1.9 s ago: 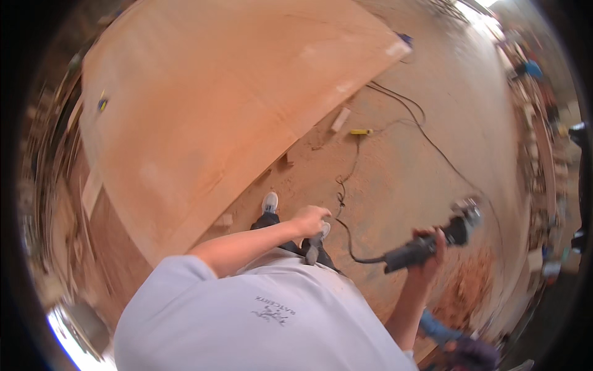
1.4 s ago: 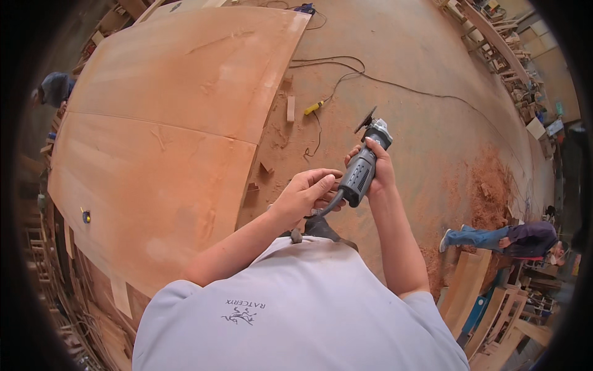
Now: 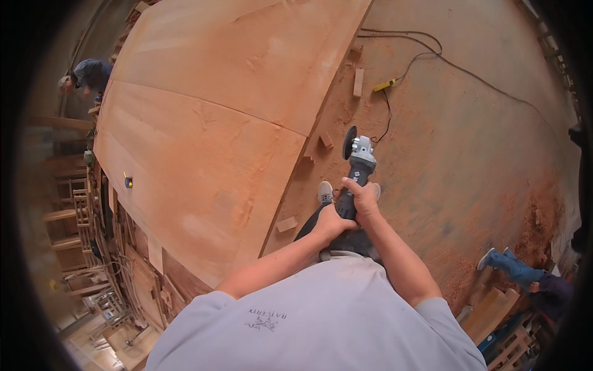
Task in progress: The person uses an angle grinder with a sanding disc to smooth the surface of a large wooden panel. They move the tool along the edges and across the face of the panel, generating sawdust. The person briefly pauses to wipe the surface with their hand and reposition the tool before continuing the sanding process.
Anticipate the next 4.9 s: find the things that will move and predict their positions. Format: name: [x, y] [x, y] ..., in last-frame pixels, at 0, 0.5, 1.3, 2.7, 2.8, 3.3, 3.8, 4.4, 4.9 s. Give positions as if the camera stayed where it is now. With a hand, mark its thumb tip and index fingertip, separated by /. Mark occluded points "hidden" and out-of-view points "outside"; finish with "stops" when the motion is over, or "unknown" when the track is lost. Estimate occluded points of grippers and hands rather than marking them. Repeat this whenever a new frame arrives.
gray and black angle grinder: [356, 176] [328, 182] [322, 174] [321, 186] stops
left hand: [356, 226]/[351, 218] [328, 226]/[320, 217] [320, 216]/[312, 205] [318, 228]/[310, 213] [319, 227]/[311, 212] [319, 227]/[312, 208] [320, 227]/[311, 213] stops
right hand: [344, 179]/[346, 184] [317, 181]/[320, 187] [309, 172]/[313, 176] [320, 176]/[311, 189] [319, 178]/[311, 190] [319, 177]/[313, 188] [316, 177]/[312, 189] stops

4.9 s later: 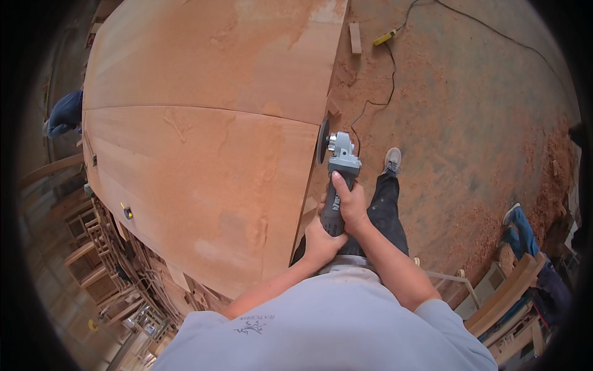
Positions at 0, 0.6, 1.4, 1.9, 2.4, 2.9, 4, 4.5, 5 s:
left hand: [347, 228]/[335, 214] [346, 228]/[335, 214] [348, 230]/[338, 216] [350, 227]/[339, 214] [351, 233]/[340, 218] [356, 234]/[345, 217] [351, 232]/[343, 223] [352, 231]/[342, 218] [350, 232]/[343, 223]

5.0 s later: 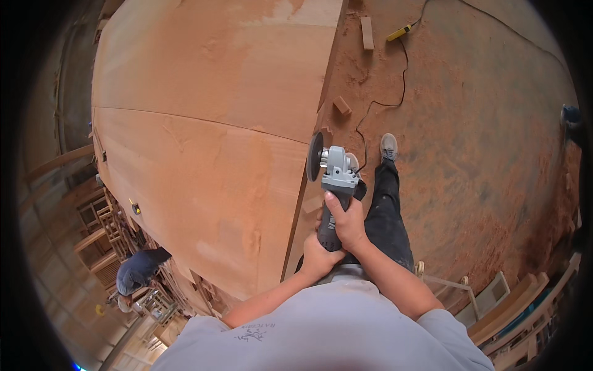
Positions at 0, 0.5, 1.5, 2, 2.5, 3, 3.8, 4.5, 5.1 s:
gray and black angle grinder: [336, 195] [336, 199] [335, 192] [335, 191] [338, 182] [336, 192] [340, 171] [341, 163] [340, 161]
left hand: [345, 247]/[338, 236] [345, 251]/[335, 235] [343, 245]/[335, 233] [345, 245]/[338, 236] [345, 240]/[337, 230] [346, 246]/[341, 238] [347, 231]/[342, 222] [349, 222]/[344, 214] [348, 222]/[342, 211]
right hand: [326, 193]/[325, 203] [325, 198]/[325, 206] [326, 190]/[323, 198] [326, 189]/[325, 196] [328, 182]/[326, 193] [326, 190]/[326, 197] [331, 167]/[330, 178] [334, 157]/[332, 169] [333, 156]/[332, 168]

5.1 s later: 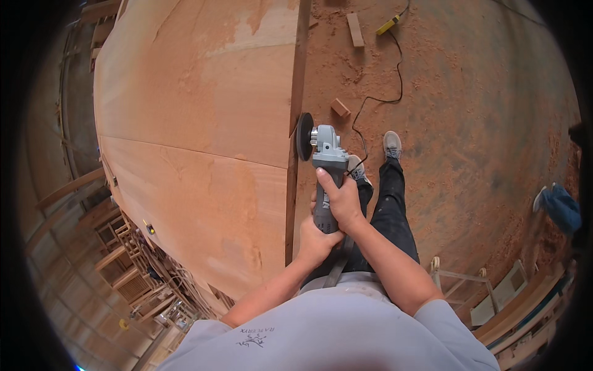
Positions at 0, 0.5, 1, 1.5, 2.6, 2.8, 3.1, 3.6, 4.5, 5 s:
gray and black angle grinder: [329, 173] [325, 197] [326, 199] [324, 203] [325, 190] [324, 199] [332, 204] [327, 206] [327, 183] [326, 174]
left hand: [343, 232]/[336, 222] [339, 252]/[332, 240] [340, 255]/[333, 243] [340, 258]/[332, 246] [340, 249]/[336, 238] [341, 253]/[335, 240] [345, 258]/[338, 247] [341, 257]/[335, 249] [339, 242]/[333, 231] [340, 235]/[334, 224]
right hand: [318, 171]/[322, 180] [313, 198]/[316, 206] [312, 201]/[315, 209] [312, 205]/[315, 211] [312, 193]/[317, 200] [312, 199]/[316, 207] [318, 204]/[320, 210] [315, 206]/[317, 215] [315, 181]/[317, 191] [315, 172]/[316, 185]

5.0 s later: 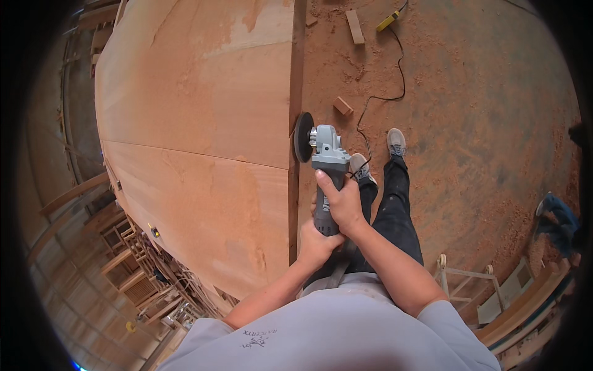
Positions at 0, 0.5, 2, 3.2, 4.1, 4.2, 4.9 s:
gray and black angle grinder: [329, 174] [329, 174] [329, 193] [329, 197] [330, 204] [330, 201] [330, 197]
left hand: [344, 236]/[338, 224] [343, 234]/[337, 225] [344, 252]/[339, 243] stops
right hand: [317, 173]/[318, 185] [316, 172]/[317, 186] [314, 198]/[319, 203] stops

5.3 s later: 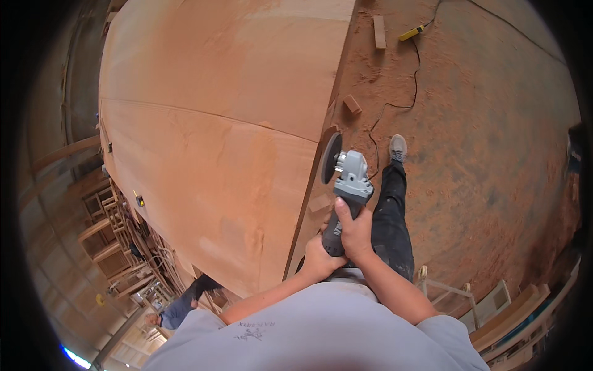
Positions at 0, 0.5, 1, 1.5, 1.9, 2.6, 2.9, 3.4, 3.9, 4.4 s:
gray and black angle grinder: [347, 200] [345, 195] [346, 193] [344, 197] [346, 206] [346, 198] [343, 196] [340, 196] [336, 200] [336, 192]

